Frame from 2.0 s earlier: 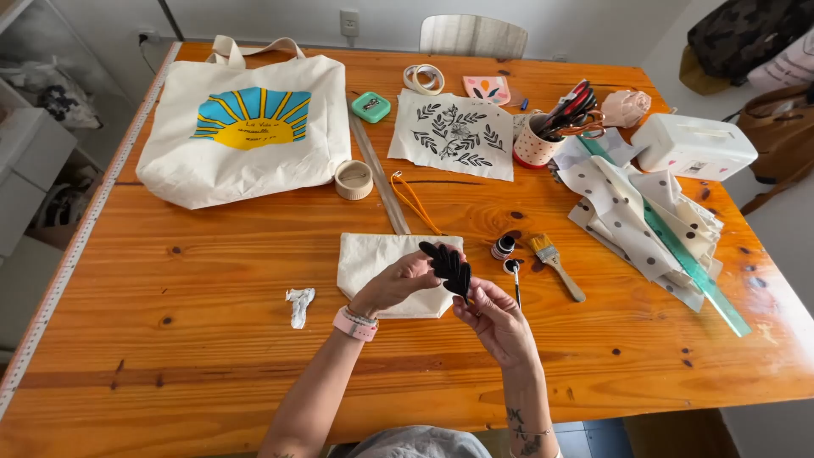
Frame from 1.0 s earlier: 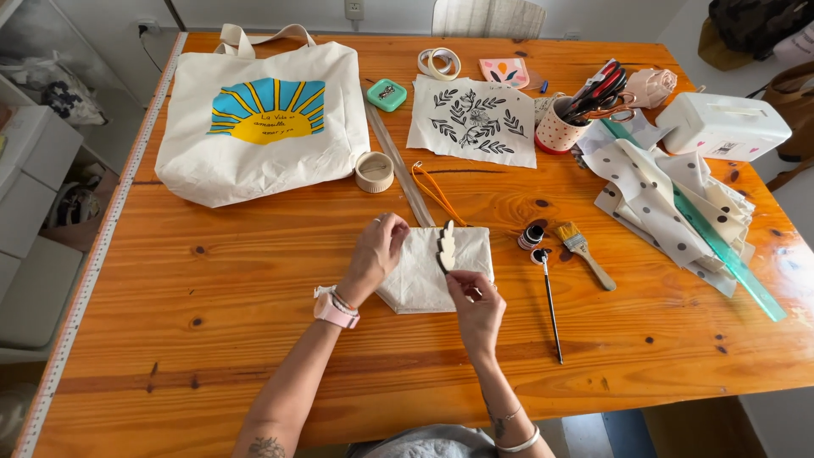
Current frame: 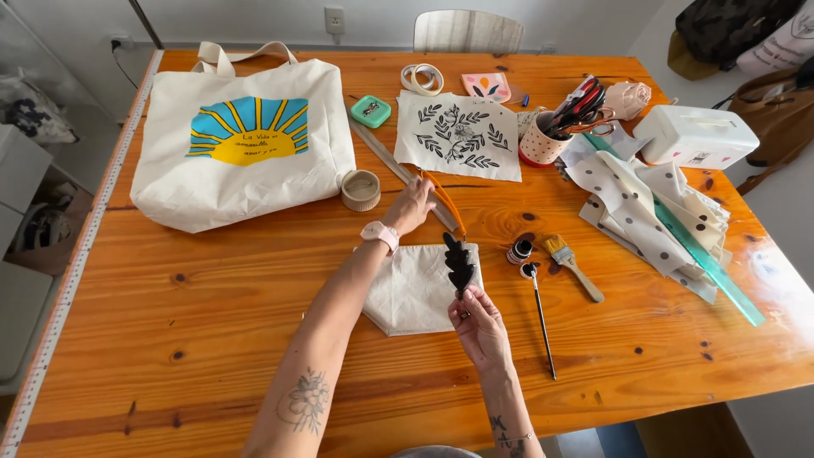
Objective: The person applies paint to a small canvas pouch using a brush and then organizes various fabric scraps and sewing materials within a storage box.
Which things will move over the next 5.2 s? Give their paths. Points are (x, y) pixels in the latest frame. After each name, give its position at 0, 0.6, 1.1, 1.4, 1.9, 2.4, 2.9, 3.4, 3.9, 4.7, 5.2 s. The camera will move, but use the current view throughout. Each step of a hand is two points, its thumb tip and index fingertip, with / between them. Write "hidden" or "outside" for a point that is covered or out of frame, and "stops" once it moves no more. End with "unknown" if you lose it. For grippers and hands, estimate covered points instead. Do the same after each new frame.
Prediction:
leaf-shaped stamp: (458, 265) (418, 275) (415, 276) (416, 277) (432, 253) (461, 234) (418, 192) (413, 192) (411, 197) (403, 201) (422, 215)
small canvas pouch with orange strap: (421, 288) (415, 285) (415, 286) (415, 286) (417, 271) (416, 272) (410, 267) (407, 272) (402, 276) (398, 269) (403, 279)
long gray zipper: (399, 170) (391, 187) stops
left hand: (435, 207)/(432, 192) (388, 268)/(400, 261) (393, 289)/(400, 268) (390, 297)/(395, 261) (424, 326)/(412, 279) (407, 272)/(416, 262) (416, 283)/(416, 278) (417, 321)/(420, 318) (427, 313)/(426, 305) (395, 284)/(396, 277) (412, 291)/(423, 276)
right hand: (467, 294)/(466, 288) (428, 300)/(427, 301) (424, 301)/(424, 301) (425, 302)/(425, 302) (439, 280)/(439, 274) (464, 263)/(467, 260) (427, 213)/(429, 213) (422, 212)/(424, 211) (418, 215)/(421, 216) (413, 219)/(416, 216) (426, 239)/(430, 237)

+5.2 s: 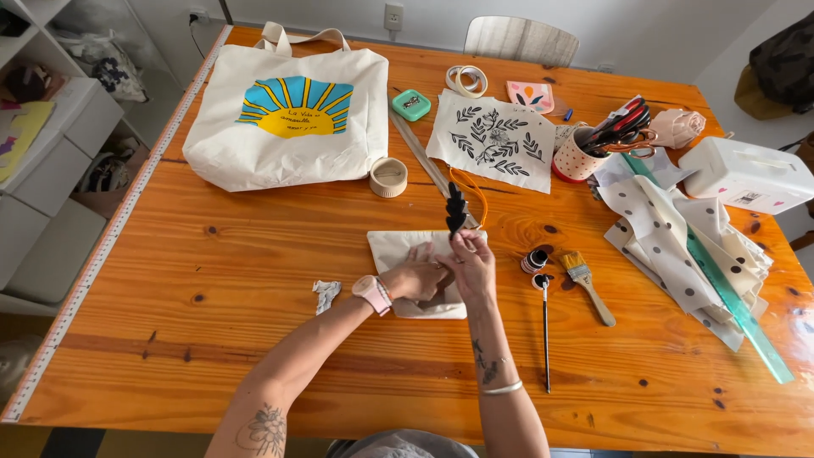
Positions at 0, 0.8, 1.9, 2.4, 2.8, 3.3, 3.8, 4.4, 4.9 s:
leaf-shaped stamp: (455, 211) (460, 233) (444, 255) (444, 258) stops
small canvas pouch with orange strap: (426, 272) (437, 262) stops
left hand: (433, 285)/(446, 273) (446, 287)/(450, 245) (437, 239)/(442, 238) (445, 256)/(445, 239) (446, 259)/(445, 240) (445, 261)/(444, 244) (444, 267)/(440, 264) (444, 255)/(442, 252) (446, 255)/(449, 252)
right hand: (455, 235)/(460, 234) (472, 255)/(474, 251) (455, 275)/(454, 275) (453, 278)/(451, 276) (452, 279)/(450, 278) (451, 280)/(448, 280) (451, 277)/(446, 281) (445, 271)/(442, 272) (447, 270)/(441, 273)

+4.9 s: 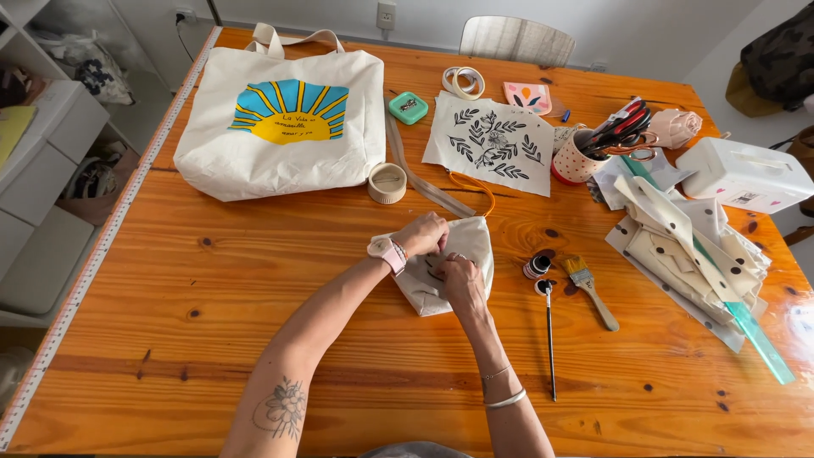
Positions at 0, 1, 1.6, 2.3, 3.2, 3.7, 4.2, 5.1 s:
left hand: (440, 256)/(442, 253) (442, 248)/(445, 249) (426, 281)/(446, 258) (424, 277)/(448, 258) (424, 274)/(446, 266) (420, 264)/(428, 263) (423, 259)/(421, 256) (416, 246)/(421, 252)
right hand: (440, 272)/(435, 274) (441, 268)/(435, 272) (436, 268)/(429, 276) (450, 276)/(444, 283) (437, 270)/(428, 276) (438, 272)/(432, 278) (440, 273)/(447, 266) (439, 263)/(444, 256)

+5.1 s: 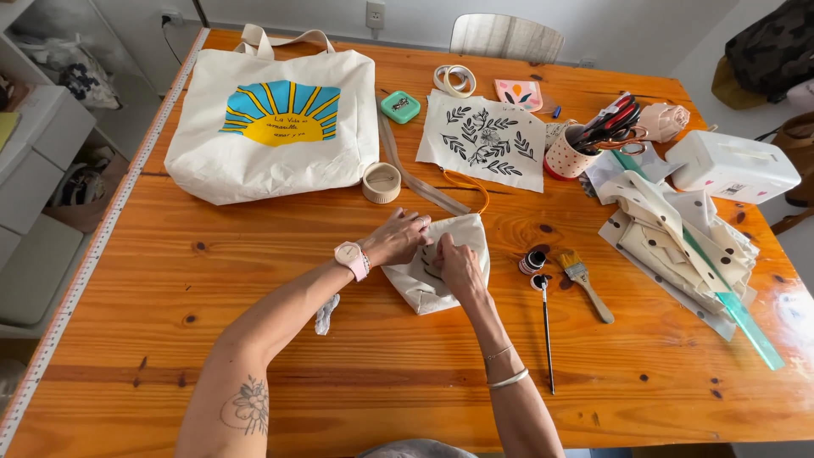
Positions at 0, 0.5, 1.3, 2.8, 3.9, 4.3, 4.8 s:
leaf-shaped stamp: (431, 258) (434, 259) (431, 260) (429, 266) (521, 290) (502, 306) hidden
small canvas pouch with orange strap: (434, 262) (434, 262) (434, 262) (434, 262) (444, 267) (449, 227) (447, 222)
left hand: (415, 244)/(420, 250) (411, 248)/(410, 257) (417, 263)/(423, 271) (426, 278)/(411, 278) (430, 230)/(424, 237) (448, 185)/(443, 186) (445, 177)/(439, 182)
right hand: (438, 260)/(442, 253) (437, 253)/(446, 249) (440, 268)/(440, 262) (426, 272)/(434, 262) (541, 294)/(527, 276) (521, 316)/(512, 298) (480, 262)/(479, 256)

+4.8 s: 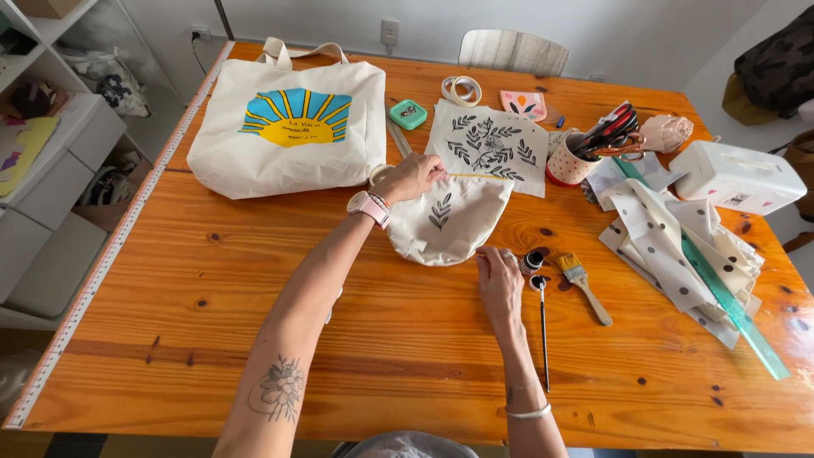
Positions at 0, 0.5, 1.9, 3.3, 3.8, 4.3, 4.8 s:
small canvas pouch with orange strap: (448, 219) (430, 259) (440, 208) (426, 224) (426, 233) (425, 241) (428, 233)
left hand: (446, 175)/(440, 180) (431, 239)/(424, 237) (385, 173)/(385, 155) (366, 176)/(374, 169) (363, 192)/(370, 207) (358, 197)/(372, 201) (372, 179)/(383, 178)
right hand: (478, 257)/(477, 251) (442, 262)/(447, 261) (507, 203)/(505, 197) (497, 197)/(490, 201) (501, 211)/(492, 217) stops

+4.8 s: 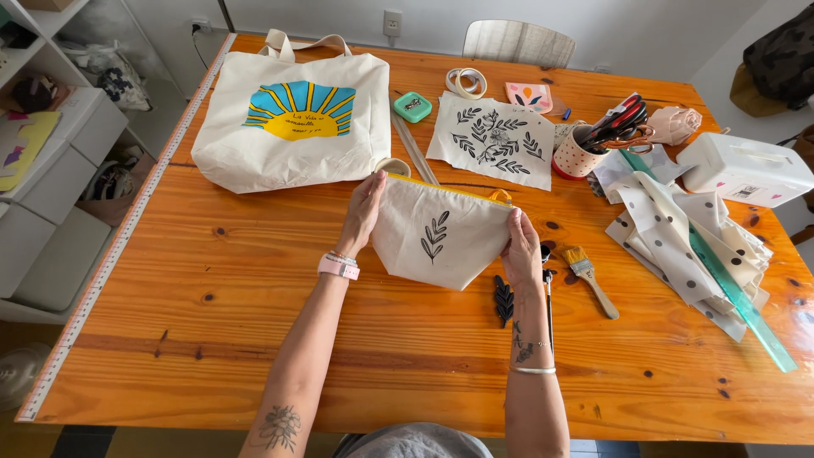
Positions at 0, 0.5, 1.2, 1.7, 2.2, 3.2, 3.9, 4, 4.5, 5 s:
leaf-shaped stamp: (504, 300) (504, 300) (504, 300) (504, 300) (504, 300) (514, 301) (436, 266) (429, 267) (421, 264) (433, 247)
small canvas pouch with orange strap: (439, 233) (442, 230) (436, 263) (439, 272) stops
left hand: (380, 178)/(392, 176) (389, 165)/(401, 169) (392, 214)/(380, 218) (394, 292)/(399, 283) (384, 298)/(392, 293) (414, 310)/(428, 309) (445, 312)/(429, 220) (442, 308)/(428, 220) (438, 301)/(424, 222) (411, 252)/(413, 240)
right hand: (516, 209)/(503, 212) (519, 215)/(508, 214) (488, 237)/(502, 225) (471, 298)/(468, 298) (479, 307)/(471, 304) (504, 312)/(536, 287) (451, 275)/(444, 256) (444, 273)/(436, 259) (431, 269)/(430, 255) (420, 255)/(441, 234)

